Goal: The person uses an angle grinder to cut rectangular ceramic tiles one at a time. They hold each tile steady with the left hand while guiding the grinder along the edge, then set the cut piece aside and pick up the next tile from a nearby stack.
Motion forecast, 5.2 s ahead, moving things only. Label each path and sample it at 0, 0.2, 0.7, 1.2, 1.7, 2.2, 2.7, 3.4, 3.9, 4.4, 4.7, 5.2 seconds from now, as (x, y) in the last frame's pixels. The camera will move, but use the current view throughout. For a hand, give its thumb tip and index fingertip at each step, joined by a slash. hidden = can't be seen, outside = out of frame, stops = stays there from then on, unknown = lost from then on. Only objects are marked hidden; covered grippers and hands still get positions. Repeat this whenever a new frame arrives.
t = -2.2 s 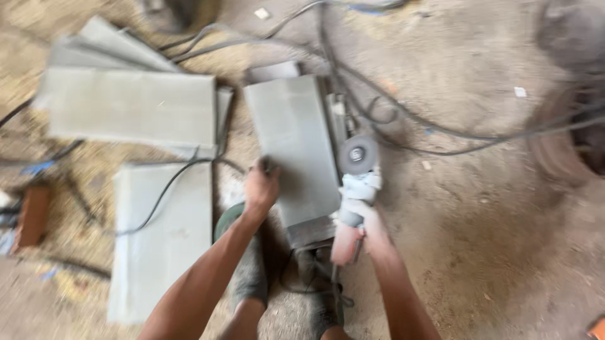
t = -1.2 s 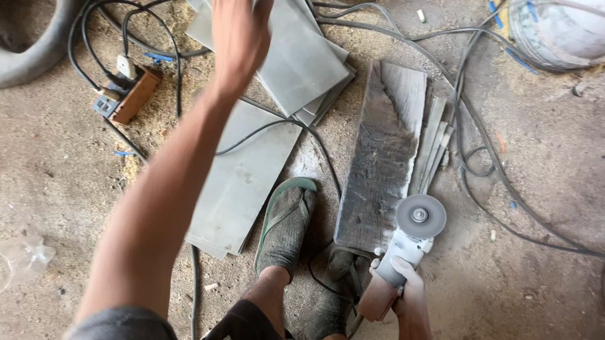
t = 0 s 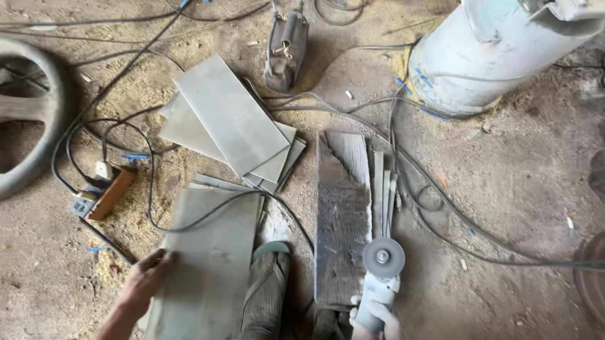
angle grinder: (378, 291) (377, 296) (403, 312) (418, 335) (423, 326) (405, 283) (409, 331) (407, 337) (404, 332) (405, 321) (405, 316) (404, 303)
wide grey rectangular tile: (203, 264) (158, 295) (255, 218) (357, 215) (357, 214) (352, 210) (352, 216) stops
left hand: (168, 254)/(165, 249) (107, 282)/(106, 276) (292, 208)/(299, 204) (335, 220)/(317, 177) (350, 243)/(323, 210) (339, 237)/(308, 205) (328, 238)/(328, 201) (335, 239)/(326, 202) stops
right hand: (370, 301)/(359, 292) (374, 305)/(362, 296) (400, 317)/(389, 304) outside/(403, 327) (415, 331)/(411, 313) (397, 291)/(395, 277) outside/(406, 332) outside/(403, 335) outside/(402, 329) (390, 336)/(401, 321) (391, 330)/(398, 318) (392, 317)/(397, 307)

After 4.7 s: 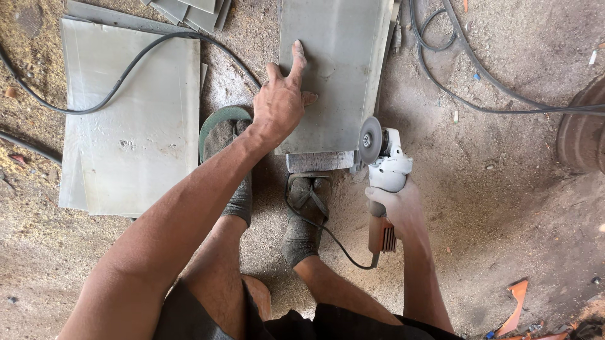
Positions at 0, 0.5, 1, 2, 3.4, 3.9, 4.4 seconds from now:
angle grinder: (386, 177) (387, 164) (389, 155) (393, 124) (400, 80) (403, 62) (407, 43)
wide grey rectangular tile: (332, 70) (332, 68) (332, 68) (332, 67) (334, 59) stops
right hand: (371, 192)/(378, 178) (372, 180)/(378, 168) (373, 171)/(377, 161) (377, 142)/(382, 129) (384, 98)/(389, 85) (386, 81)/(391, 69) (389, 65)/(392, 54)

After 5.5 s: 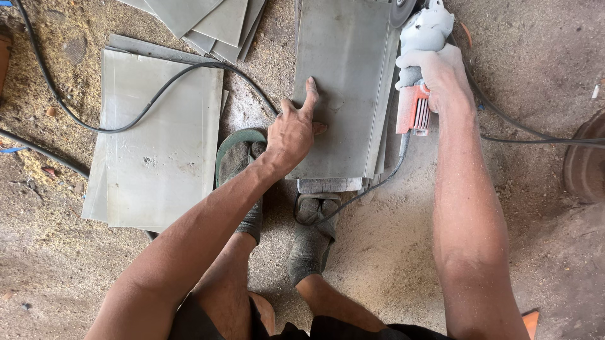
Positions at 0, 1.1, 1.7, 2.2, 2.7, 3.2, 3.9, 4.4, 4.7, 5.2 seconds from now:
angle grinder: (419, 47) (398, 170) (391, 215) (388, 210) (389, 202) (396, 176) (397, 153) (405, 125) (401, 128) (410, 98)
right hand: (404, 61)/(405, 58) (382, 186)/(387, 173) (378, 229)/(385, 214) (374, 224)/(380, 211) (375, 215)/(380, 204) (381, 189)/(386, 179) (382, 169)/(386, 156) (389, 140)/(393, 126) (385, 141)/(389, 128) (394, 115)/(397, 105)

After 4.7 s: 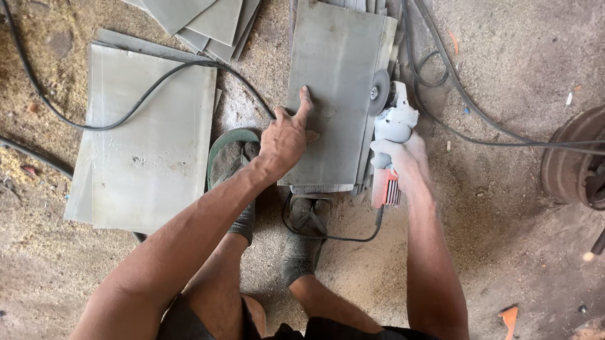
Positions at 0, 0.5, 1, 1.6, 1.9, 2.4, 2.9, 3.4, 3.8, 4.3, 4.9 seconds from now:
angle grinder: (391, 130) (400, 101) (402, 88) (402, 68) (425, 112) (418, 171) (393, 199) (384, 210) (384, 208) (384, 202) (385, 198)
wide grey rectangular tile: (337, 96) (337, 96) (336, 97) (327, 100) (302, 84) (303, 80) (339, 83) (336, 93) stops
left hand: (314, 132)/(304, 86) (315, 134)/(304, 88) (317, 134)/(304, 87) (292, 132)/(293, 93) (263, 82)/(267, 62) (305, 68)/(283, 22) (305, 102)/(299, 55) (316, 131)/(313, 72) stops
right hand: (376, 143)/(380, 130) (385, 118)/(388, 108) (387, 104)/(390, 94) (386, 85)/(388, 78) (415, 120)/(414, 113) (407, 178)/(409, 168) (381, 209)/(382, 198) (370, 222)/(379, 206) (370, 221)/(380, 204) (370, 215)/(378, 200) (371, 211)/(380, 195)

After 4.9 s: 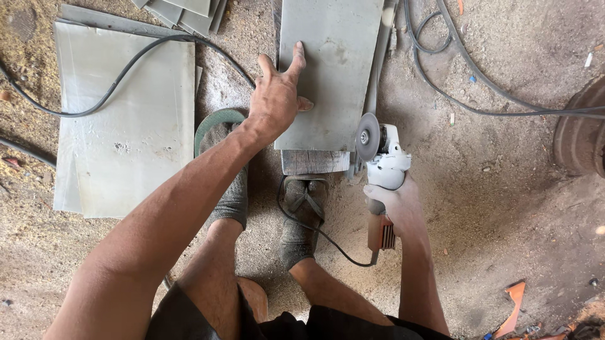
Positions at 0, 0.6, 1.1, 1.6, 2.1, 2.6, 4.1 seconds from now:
angle grinder: (384, 176) (384, 168) (385, 158) (387, 147) (388, 136) (390, 121) (396, 76)
right hand: (369, 190)/(378, 173) (368, 182)/(377, 168) (370, 174)/(375, 161) (371, 161)/(376, 150) (374, 151)/(379, 139) (375, 138)/(380, 123) (380, 94)/(384, 83)

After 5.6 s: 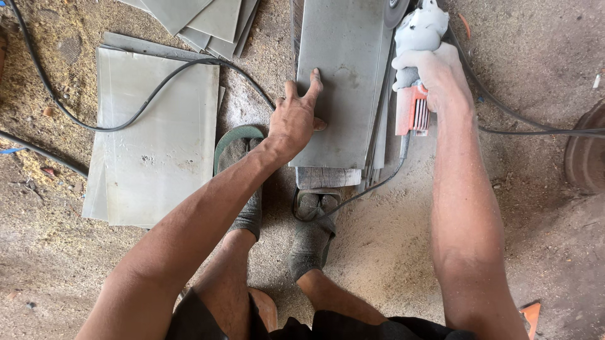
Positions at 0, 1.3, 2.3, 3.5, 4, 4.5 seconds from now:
angle grinder: (416, 47) (403, 128) (390, 180) (388, 203) (393, 164) (407, 98)
right hand: (400, 61)/(399, 55) (387, 146)/(393, 130) (378, 195)/(382, 184) (375, 216)/(383, 204) (379, 178)/(383, 165) (391, 115)/(395, 101)

